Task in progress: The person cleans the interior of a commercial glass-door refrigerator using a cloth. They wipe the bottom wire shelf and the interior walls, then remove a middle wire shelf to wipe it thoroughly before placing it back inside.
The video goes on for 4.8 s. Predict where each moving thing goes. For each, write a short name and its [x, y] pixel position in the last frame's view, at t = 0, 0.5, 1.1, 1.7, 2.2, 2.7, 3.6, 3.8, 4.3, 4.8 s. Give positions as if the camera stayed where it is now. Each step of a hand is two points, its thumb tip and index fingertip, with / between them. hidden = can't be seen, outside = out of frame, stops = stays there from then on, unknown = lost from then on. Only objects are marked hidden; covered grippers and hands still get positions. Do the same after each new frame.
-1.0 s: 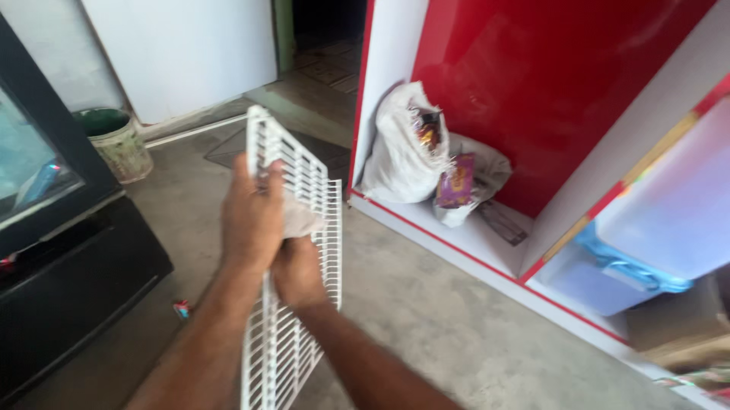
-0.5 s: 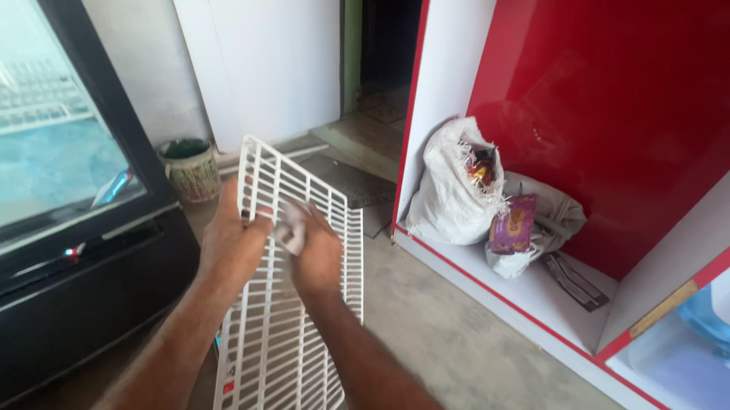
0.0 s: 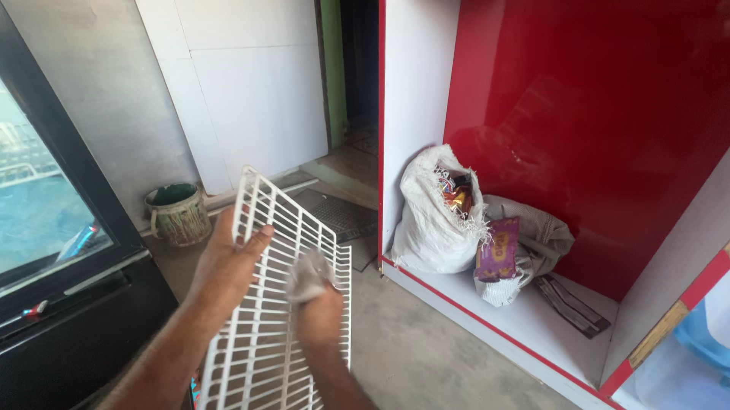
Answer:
white wire shelf: [277, 317] [274, 316] [316, 346] outside outside hidden hidden hidden hidden hidden
beige cleaning cloth: [310, 277] [296, 261] [347, 236] [629, 236] [702, 316] hidden hidden hidden hidden hidden
left hand: [266, 228]/[244, 209] [266, 227]/[249, 202] [345, 240]/[333, 200] [629, 276]/[585, 219] outside/[642, 292] unknown
right hand: [312, 261]/[300, 257] [303, 266]/[304, 242] [331, 244]/[353, 228] [607, 250]/[655, 228] [622, 299]/[709, 294] unknown

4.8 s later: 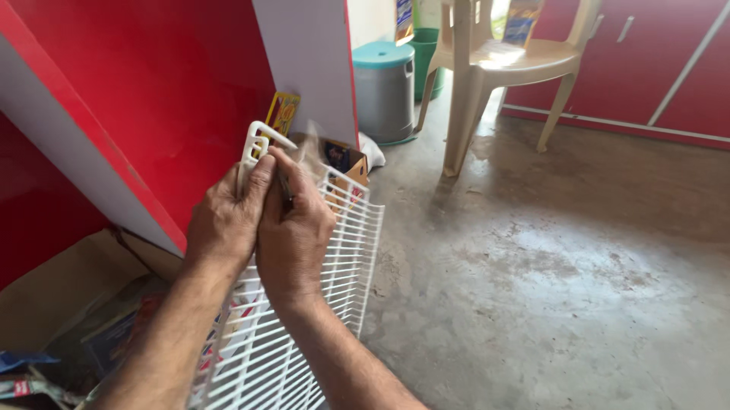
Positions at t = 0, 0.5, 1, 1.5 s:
white wire shelf: [297, 294] [253, 293] [250, 294] [266, 282]
beige cleaning cloth: [303, 165] [253, 175] [245, 148] [261, 145]
left hand: [277, 159]/[271, 174] [229, 163]/[224, 157] [226, 156]/[232, 148] [240, 154]/[242, 157]
right hand: [283, 184]/[286, 164] [265, 176]/[271, 177] [249, 187]/[253, 161] [276, 188]/[273, 160]

